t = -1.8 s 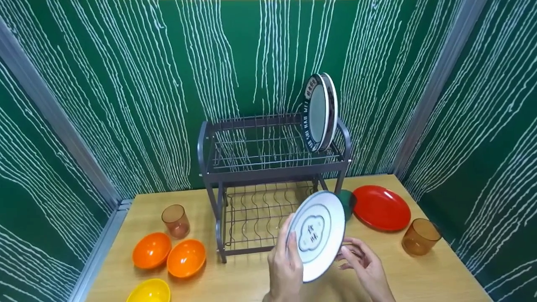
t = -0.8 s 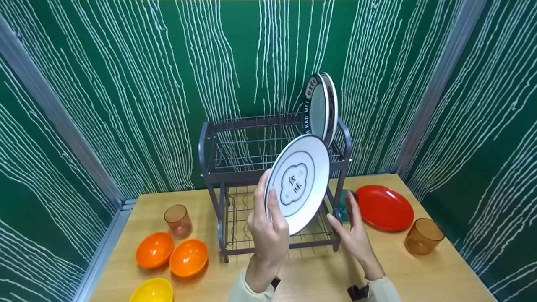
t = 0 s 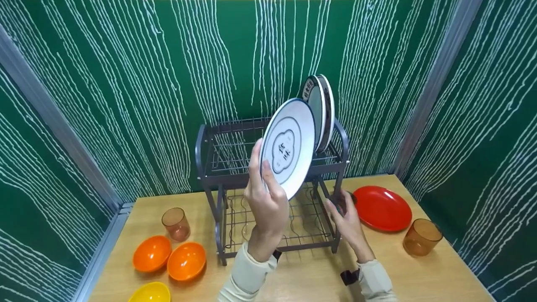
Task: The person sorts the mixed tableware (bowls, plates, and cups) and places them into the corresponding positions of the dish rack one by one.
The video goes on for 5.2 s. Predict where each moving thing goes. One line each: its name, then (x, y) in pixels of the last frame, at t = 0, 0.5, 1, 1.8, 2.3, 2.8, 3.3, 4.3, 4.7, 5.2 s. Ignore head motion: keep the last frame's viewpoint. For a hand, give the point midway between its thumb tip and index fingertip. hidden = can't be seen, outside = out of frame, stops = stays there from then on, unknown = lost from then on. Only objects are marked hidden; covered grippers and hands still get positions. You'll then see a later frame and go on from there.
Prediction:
white plate with blue rim and Chinese characters: (287, 149) (291, 127) (300, 115) (289, 120) (303, 138) (313, 159) (314, 161) (301, 122) (308, 124) (309, 144)
left hand: (275, 153) (281, 131) (293, 117) (268, 123) (267, 130) (277, 145) (272, 149) (281, 113) (298, 116) (317, 142)

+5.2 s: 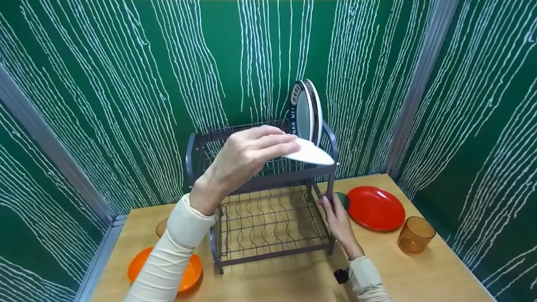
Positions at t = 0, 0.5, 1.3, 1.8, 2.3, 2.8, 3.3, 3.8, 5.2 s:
white plate with blue rim and Chinese characters: (295, 148) (270, 144) (274, 133) (277, 126) (281, 126) (285, 126) (288, 125) (288, 116) (293, 120)

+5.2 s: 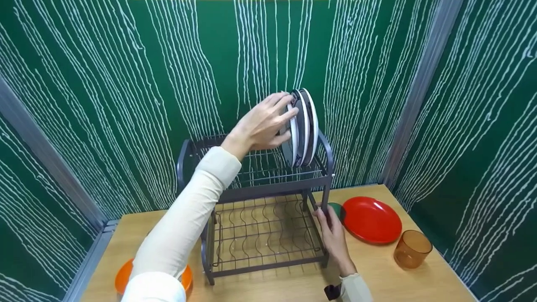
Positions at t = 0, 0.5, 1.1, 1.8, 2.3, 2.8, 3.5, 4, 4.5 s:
left hand: (305, 117) (311, 113) (309, 115) (306, 145) (299, 169) (300, 200) (299, 223) (305, 238) (317, 247)
right hand: (328, 207) (329, 208) (337, 206) (368, 206) (389, 217) (393, 228) (398, 235) (393, 237) (398, 233)

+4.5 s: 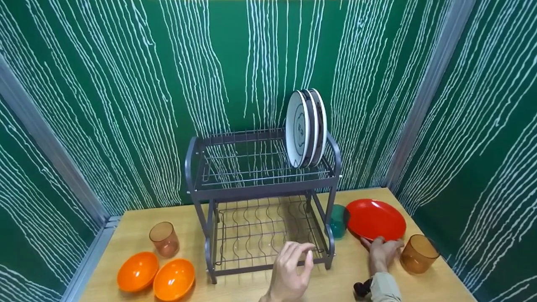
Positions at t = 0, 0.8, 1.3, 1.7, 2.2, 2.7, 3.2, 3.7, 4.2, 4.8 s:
red plate: (375, 221) (380, 207) (378, 202) (380, 199) (384, 203) (380, 212) (376, 220) (378, 221) (362, 222) (338, 215)
left hand: (323, 248) (330, 248) (328, 249) (334, 242) (343, 228) (353, 218) (364, 224) (384, 251) (370, 245) (353, 242)
right hand: (402, 237) (410, 226) (415, 223) (420, 215) (424, 214) (424, 217) (425, 220) (429, 218) (424, 216) (404, 226)

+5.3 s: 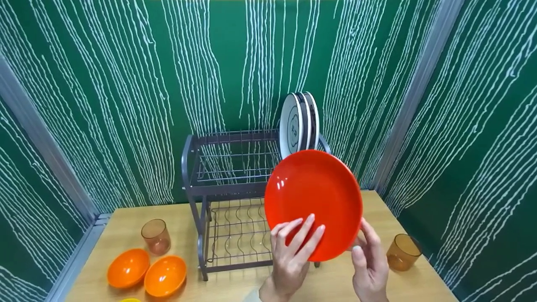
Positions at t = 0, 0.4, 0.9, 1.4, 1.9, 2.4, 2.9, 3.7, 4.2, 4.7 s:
red plate: (313, 206) (293, 190) (272, 170) (265, 153) (266, 142) (272, 134) (273, 130) (276, 127) (281, 129) (285, 128)
left hand: (331, 233) (312, 218) (292, 196) (282, 181) (281, 166) (285, 157) (287, 148) (294, 141) (304, 143) (309, 138)
right hand: (369, 230) (361, 220) (356, 210) (343, 198) (331, 192) (327, 200) (326, 204) stops

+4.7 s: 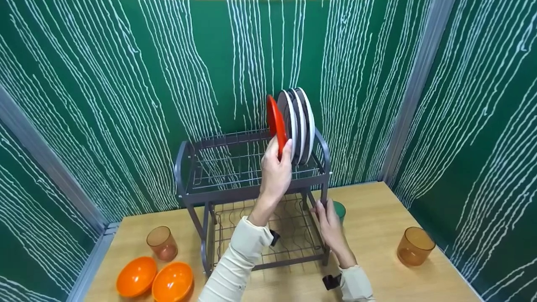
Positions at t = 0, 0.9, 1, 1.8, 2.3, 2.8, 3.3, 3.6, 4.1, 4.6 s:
left hand: (302, 137) (300, 127) (300, 128) (297, 138) (286, 153) (262, 196) (237, 234) (220, 247) (196, 260) (174, 273)

